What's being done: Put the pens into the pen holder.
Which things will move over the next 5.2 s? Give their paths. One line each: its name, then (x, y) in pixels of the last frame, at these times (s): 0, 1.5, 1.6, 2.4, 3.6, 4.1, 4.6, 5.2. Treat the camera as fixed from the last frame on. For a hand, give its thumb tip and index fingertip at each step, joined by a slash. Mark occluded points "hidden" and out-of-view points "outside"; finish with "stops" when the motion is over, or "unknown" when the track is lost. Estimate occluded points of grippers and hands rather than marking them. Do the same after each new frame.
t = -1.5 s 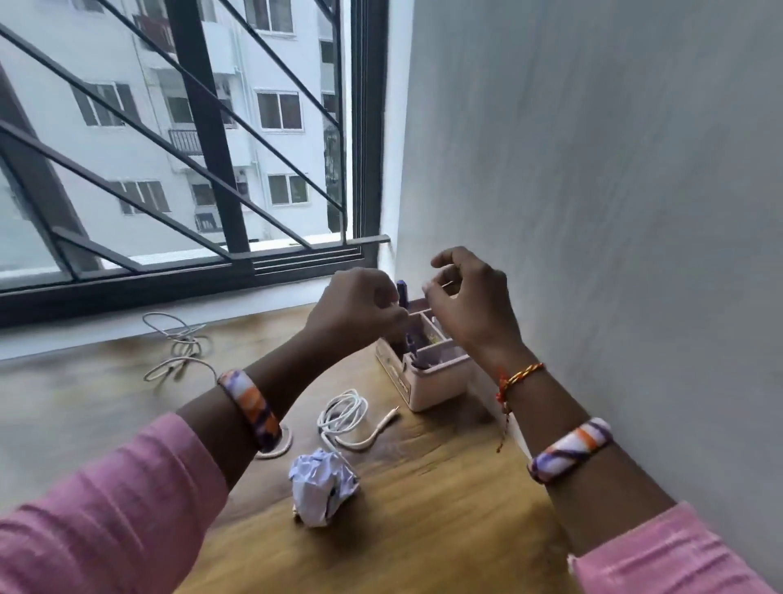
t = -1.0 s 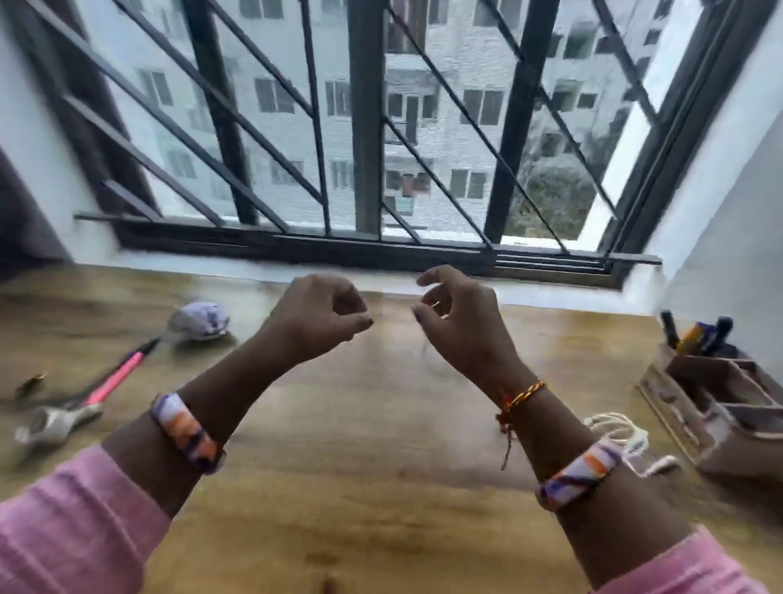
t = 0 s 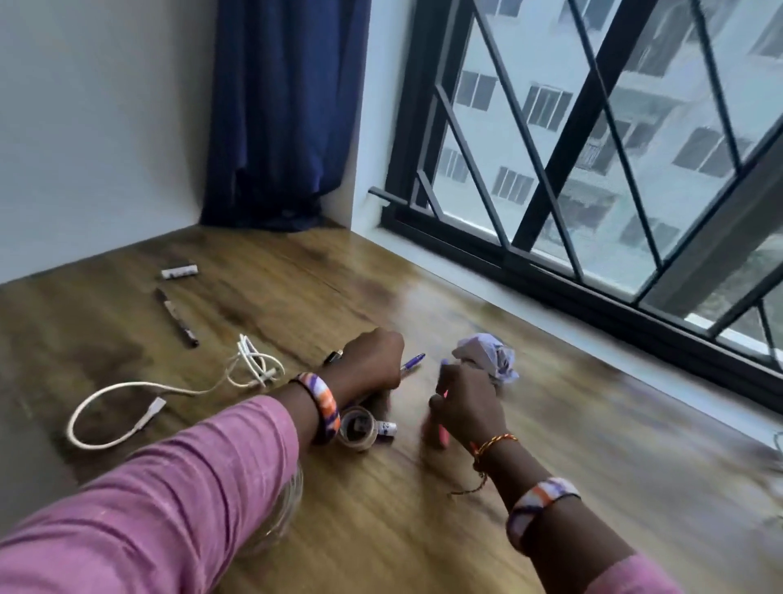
slim pen with blue cap: (399, 371) hidden outside hidden hidden hidden hidden hidden
blue and beige pen: (177, 317) (177, 317) (177, 317) (177, 317) (82, 328) outside outside outside

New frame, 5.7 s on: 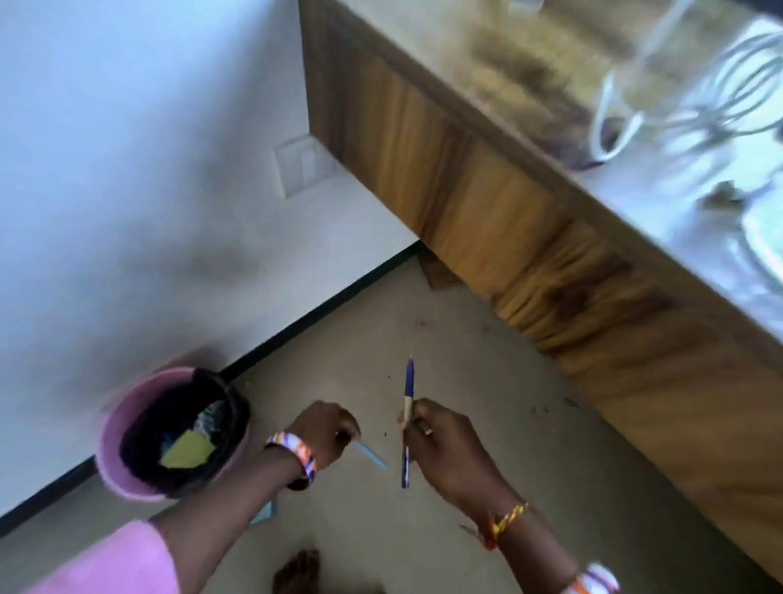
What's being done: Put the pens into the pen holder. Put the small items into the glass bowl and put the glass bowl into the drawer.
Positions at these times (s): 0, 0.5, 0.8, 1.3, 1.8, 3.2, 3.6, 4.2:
light blue pen: (363, 449) (710, 454) hidden hidden hidden hidden hidden hidden
left hand: (344, 431)/(356, 436) outside unknown
right hand: (400, 419)/(404, 434) outside unknown

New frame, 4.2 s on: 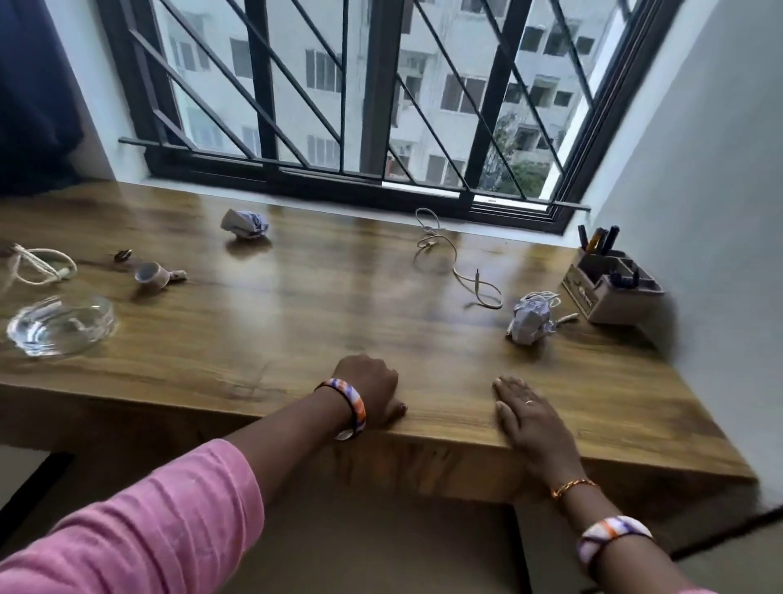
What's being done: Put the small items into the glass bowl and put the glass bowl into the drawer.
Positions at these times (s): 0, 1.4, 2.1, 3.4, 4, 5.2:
white battery: outside outside outside outside outside (57, 321)
white battery: (176, 277) (176, 277) (176, 277) hidden (85, 274) (69, 314)
left hand: (407, 398)/(386, 377) (369, 409)/(385, 375) (31, 355)/(29, 341) outside outside (43, 294)/(55, 300)
right hand: (499, 403)/(495, 375) (475, 455)/(498, 380) (130, 376)/(157, 324) (125, 278)/(137, 281) (80, 271)/(69, 258) (57, 394)/(57, 396)

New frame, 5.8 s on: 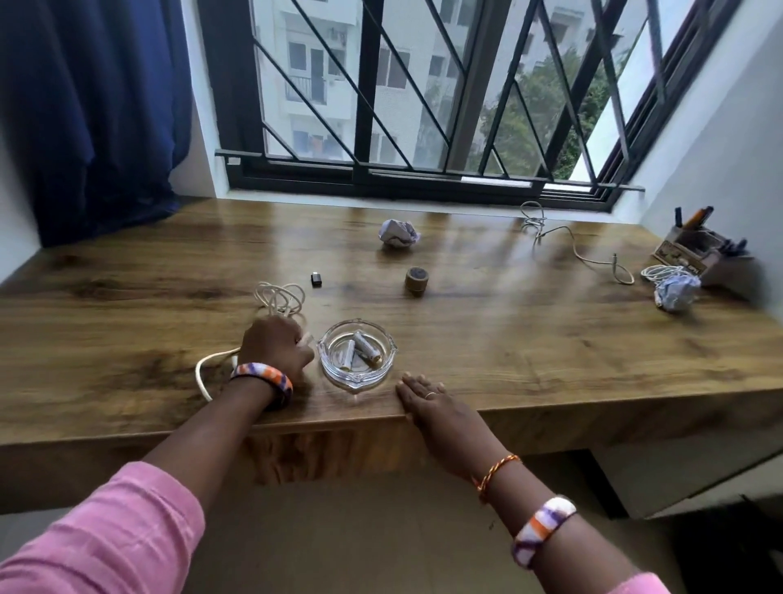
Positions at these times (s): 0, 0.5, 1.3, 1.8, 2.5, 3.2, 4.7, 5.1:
white battery: (305, 340) (329, 350) (369, 364) (369, 364) (369, 364) hidden hidden hidden
wooden drawer: (294, 456) (294, 456) (294, 456) (265, 494) (210, 569) outside outside outside
left hand: (312, 340)/(296, 347) (371, 357)/(363, 359) (189, 531)/(210, 531) unknown
right hand: (416, 403)/(394, 368) (421, 408)/(396, 368) (383, 562)/(360, 512) unknown

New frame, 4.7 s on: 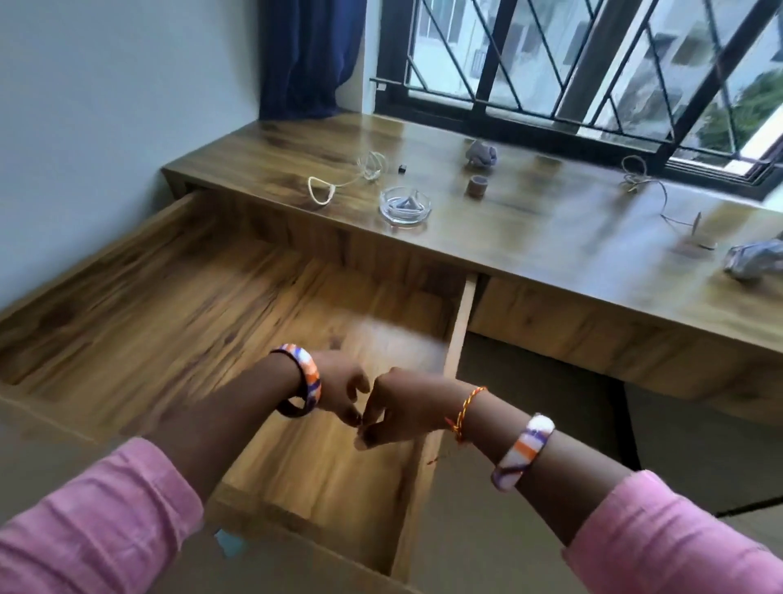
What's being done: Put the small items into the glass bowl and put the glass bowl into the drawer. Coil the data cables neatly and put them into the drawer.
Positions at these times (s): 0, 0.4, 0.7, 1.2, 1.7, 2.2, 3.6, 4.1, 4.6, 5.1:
clear glass bowl: (405, 206) (405, 206) (405, 206) (411, 224) (372, 377) (354, 491) hidden hidden hidden hidden
white data cable: (356, 175) (356, 175) (356, 175) (356, 175) (356, 175) (356, 175) (356, 175) (435, 117) (532, 93) (661, 92)
left hand: (358, 419)/(358, 390) (477, 303)/(468, 296) (413, 214)/(398, 220) (387, 225)/(394, 234) (334, 378)/(343, 390) (322, 476)/(319, 468) (326, 174)/(307, 197) (453, 17)/(468, 25) outside/(545, 18) (730, 48)/(695, 45)
right hand: (367, 439)/(366, 422) (499, 312)/(484, 309) (480, 260)/(469, 262) (435, 208)/(431, 217) (412, 350)/(398, 337) (417, 373)/(419, 376) (441, 212)/(431, 220) (443, 160)/(437, 115) (573, 104)/(570, 102) (740, 24)/(729, 44)

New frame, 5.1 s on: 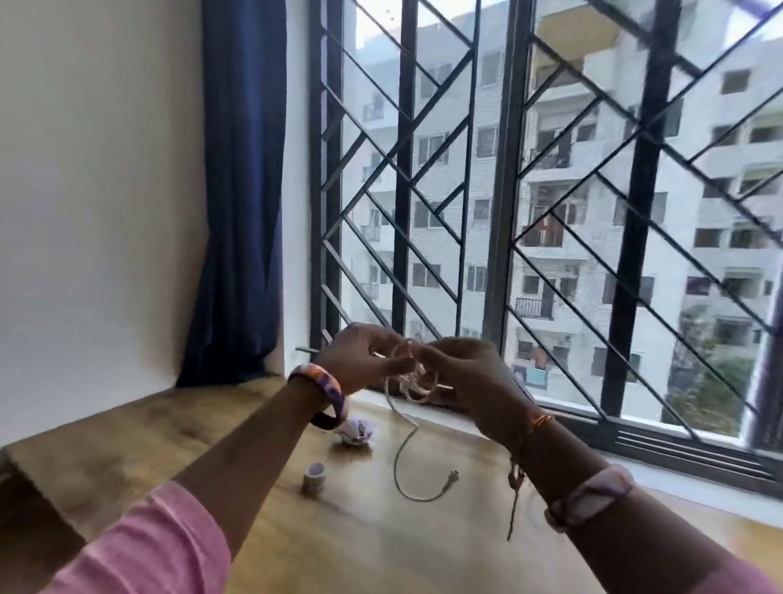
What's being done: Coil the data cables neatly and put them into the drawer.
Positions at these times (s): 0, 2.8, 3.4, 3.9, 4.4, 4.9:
white data cable: (410, 398) (489, 305) (431, 379) (442, 287) (417, 286) (440, 300)
left hand: (424, 364)/(410, 355) (446, 306)/(453, 315) (454, 301)/(459, 313) (379, 256)/(390, 258) (338, 254)/(345, 260) (367, 268)/(372, 274)
right hand: (411, 344)/(413, 362) (592, 252)/(579, 266) (479, 310)/(472, 306) (493, 245)/(490, 259) (478, 260)/(472, 265) (517, 291)/(513, 294)

